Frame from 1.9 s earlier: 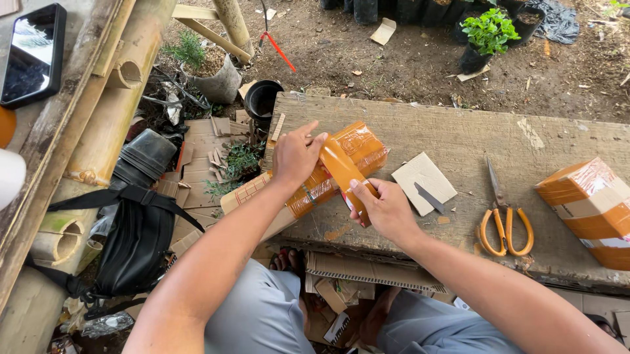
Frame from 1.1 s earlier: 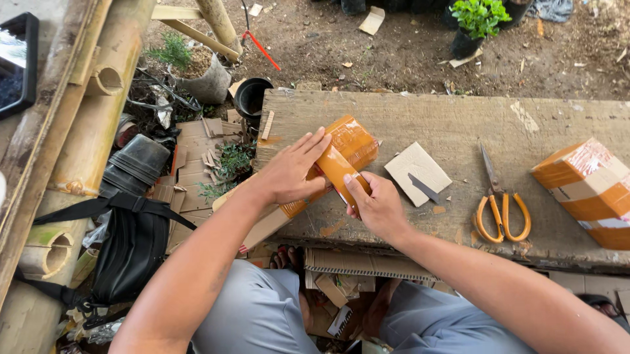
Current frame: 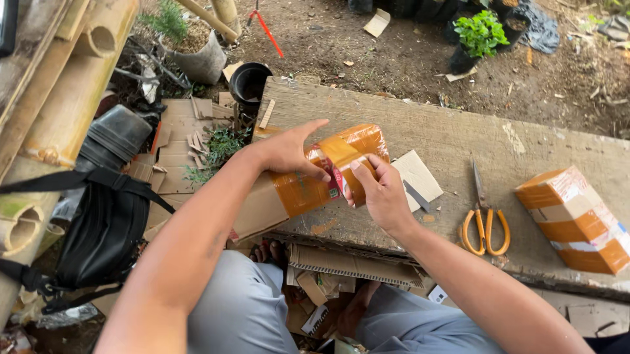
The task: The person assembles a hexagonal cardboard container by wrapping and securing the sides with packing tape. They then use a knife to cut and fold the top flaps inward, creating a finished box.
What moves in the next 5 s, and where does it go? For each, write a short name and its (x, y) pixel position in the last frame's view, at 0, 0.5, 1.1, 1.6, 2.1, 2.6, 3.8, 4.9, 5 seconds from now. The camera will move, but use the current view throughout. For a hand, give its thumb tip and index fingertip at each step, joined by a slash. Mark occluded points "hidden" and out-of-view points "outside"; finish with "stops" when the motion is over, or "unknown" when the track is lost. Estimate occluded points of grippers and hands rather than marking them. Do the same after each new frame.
long cardboard tube wrapped in orange tape: (300, 185) (292, 158) (289, 144) (295, 172) (301, 151) (298, 137) (302, 152) (302, 155) (302, 159)
roll of orange packing tape: (354, 183) (346, 172) (344, 182) (352, 174) (344, 142) (345, 113) (351, 141) (347, 162) (345, 153)
left hand: (326, 185)/(327, 116) (316, 188)/(311, 120) (314, 173)/(305, 113) (314, 176)/(315, 147) (317, 190)/(319, 118) (314, 170)/(318, 105) (336, 185)/(323, 111) (320, 168)/(317, 135) (321, 165)/(320, 146)
right hand: (355, 163)/(348, 174) (352, 148)/(343, 164) (350, 159)/(343, 173) (362, 154)/(350, 158) (357, 127)/(345, 136) (355, 83)/(341, 99) (360, 121)/(352, 131) (355, 139)/(345, 149) (349, 137)/(340, 137)

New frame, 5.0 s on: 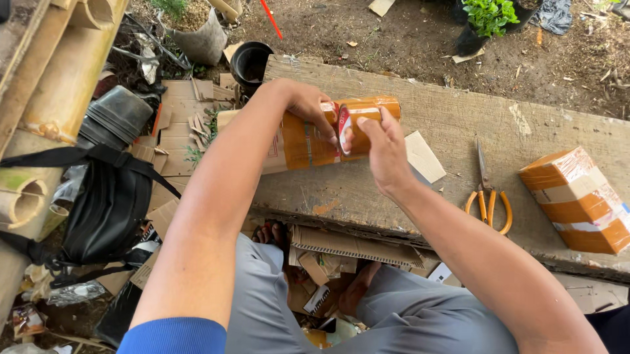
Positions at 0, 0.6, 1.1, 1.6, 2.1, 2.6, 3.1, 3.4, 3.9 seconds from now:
long cardboard tube wrapped in orange tape: (308, 136) (304, 100) (313, 104) (313, 118) (315, 143) (318, 156) stops
roll of orange packing tape: (356, 131) (361, 97) (362, 133) (360, 158) (356, 191) (354, 231) (366, 225) stops
left hand: (328, 143)/(328, 123) (333, 135)/(330, 72) (334, 142)/(331, 69) (337, 158)/(370, 88) (343, 173)/(364, 125) (349, 218)/(348, 189) (367, 206)/(364, 196) (371, 206)/(374, 197) (371, 208)/(373, 197)
right hand: (361, 113)/(352, 113) (371, 61)/(362, 76) (367, 103)/(357, 117) (364, 131)/(355, 144) (359, 173)/(349, 178) (357, 222)/(349, 219) (420, 191)/(422, 183) (422, 175)/(426, 166) (412, 184)/(410, 170)

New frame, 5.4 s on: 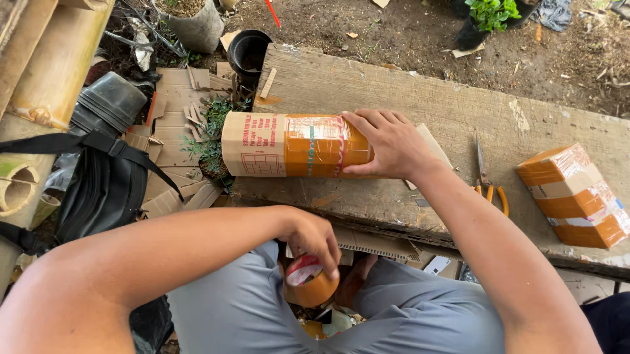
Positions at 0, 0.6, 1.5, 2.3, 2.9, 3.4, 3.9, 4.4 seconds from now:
long cardboard tube wrapped in orange tape: (298, 146) (311, 154) (319, 144) (301, 150) (302, 148) (302, 148) (302, 148) (299, 138)
roll of orange packing tape: (311, 280) (338, 264) (434, 159) (402, 178) (401, 168) (437, 131) (383, 165) (383, 163)
left hand: (337, 275)/(335, 268) (354, 273)/(370, 233) (363, 175)/(378, 103) (354, 169)/(341, 104) (397, 144)/(397, 137) (422, 93)/(423, 93) (361, 102)/(354, 106) (370, 101)/(358, 105)
right hand: (343, 174)/(345, 113) (358, 142)/(367, 106) (436, 135)/(428, 145) (404, 151)/(396, 164) (406, 138)/(393, 135) (441, 131)/(444, 112) (390, 148)/(378, 160) (394, 145)/(382, 157)

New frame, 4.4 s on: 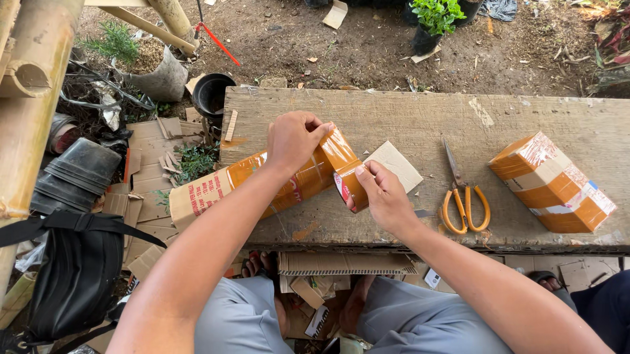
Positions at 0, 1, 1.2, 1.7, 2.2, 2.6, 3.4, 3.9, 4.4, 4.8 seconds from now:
long cardboard tube wrapped in orange tape: (258, 182) (260, 188) (253, 180) (252, 154) (262, 181) (264, 159) (263, 145) (260, 168) (262, 163) (262, 170)
roll of orange packing tape: (353, 187) (353, 188) (350, 168) (344, 158) (347, 159) (352, 132) (346, 187) (344, 145) (351, 185) (350, 213)
left hand: (331, 127)/(322, 131) (320, 181)/(325, 118) (321, 179)/(313, 116) (317, 171)/(300, 115) (312, 168)/(301, 157) (320, 192)/(321, 125) (315, 177)/(313, 120) (333, 189)/(320, 116) (328, 174)/(311, 120) (323, 197)/(341, 131)
right hand: (360, 167)/(352, 181) (358, 168)/(351, 177) (356, 152)/(347, 154) (349, 130)/(345, 146) (355, 147)/(345, 147) (364, 106)/(351, 119) (352, 158)/(342, 171) (349, 121)/(344, 134) (354, 153)/(346, 166) (347, 186)/(342, 201)

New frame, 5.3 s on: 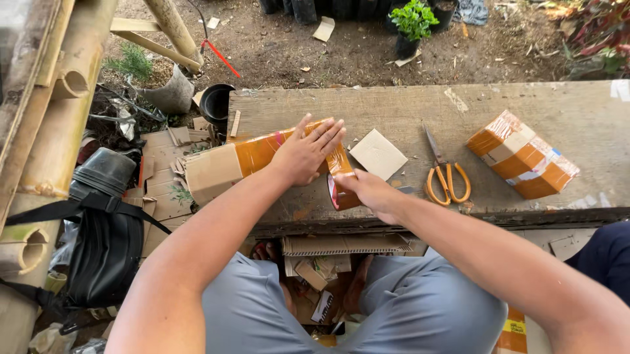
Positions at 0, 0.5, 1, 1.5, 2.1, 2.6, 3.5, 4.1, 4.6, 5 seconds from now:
long cardboard tube wrapped in orange tape: (264, 158) (261, 168) (261, 168) (261, 168) (261, 168) (261, 168) (260, 160) (257, 162) (262, 148) (267, 142)
roll of orange packing tape: (345, 191) (347, 193) (349, 197) (345, 199) (344, 197) (342, 199) (322, 273) (304, 263) (283, 230) (310, 221)
small gray knife blade: (406, 190) (406, 190) (392, 191) (386, 176) (348, 167) (347, 172) (393, 193) stops
left hand: (319, 175)/(342, 132) (351, 198)/(343, 170) (350, 202)/(348, 177) (350, 202)/(340, 179) (350, 202)/(342, 178) (349, 204)/(344, 180) (333, 276)/(342, 262) (314, 276)/(325, 253) (292, 245)/(306, 208) (311, 241)/(327, 190)
right hand: (340, 180)/(337, 187) (364, 210)/(344, 189) (398, 197)/(393, 188) (386, 181)/(394, 175) (358, 166)/(352, 165) (360, 174)/(351, 172) (322, 161)/(314, 115) (326, 178)/(315, 118) (340, 181)/(321, 112) (333, 169)/(334, 105)

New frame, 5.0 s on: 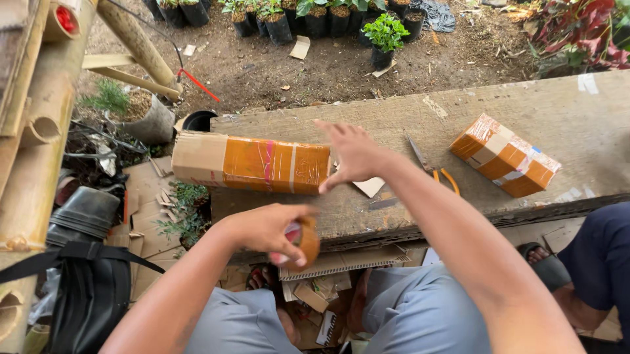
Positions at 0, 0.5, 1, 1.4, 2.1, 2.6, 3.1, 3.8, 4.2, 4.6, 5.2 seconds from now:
long cardboard tube wrapped in orange tape: (252, 164) (252, 164) (270, 160) (346, 228) (336, 246) (344, 231) (285, 219) (287, 170) (254, 140) (257, 166) (247, 160)
roll of orange packing tape: (295, 244) (359, 170) (400, 165) stops
small gray knife blade: (382, 204) (382, 204) (382, 204) (382, 204) (382, 204) (382, 204) (382, 204) (382, 204) (382, 204) (377, 204) (369, 204)
left hand: (298, 263)/(313, 209) (262, 162)/(233, 116) (208, 138)/(199, 134) (320, 272)/(322, 257) (239, 320)/(263, 282) (231, 286)/(287, 212) (250, 237)/(218, 185) (299, 210)/(261, 198) (260, 117)/(215, 120) (246, 156)/(216, 149) (264, 123)/(229, 133)
right hand: (317, 188)/(314, 125) (346, 166)/(344, 161) (371, 159)/(379, 115) (358, 268)/(342, 181) (368, 260)/(365, 229) (369, 265)/(339, 203) (339, 209)/(285, 147) (311, 228)/(300, 106) (358, 184)/(358, 169) (338, 201)/(328, 173) (350, 184)/(349, 173)

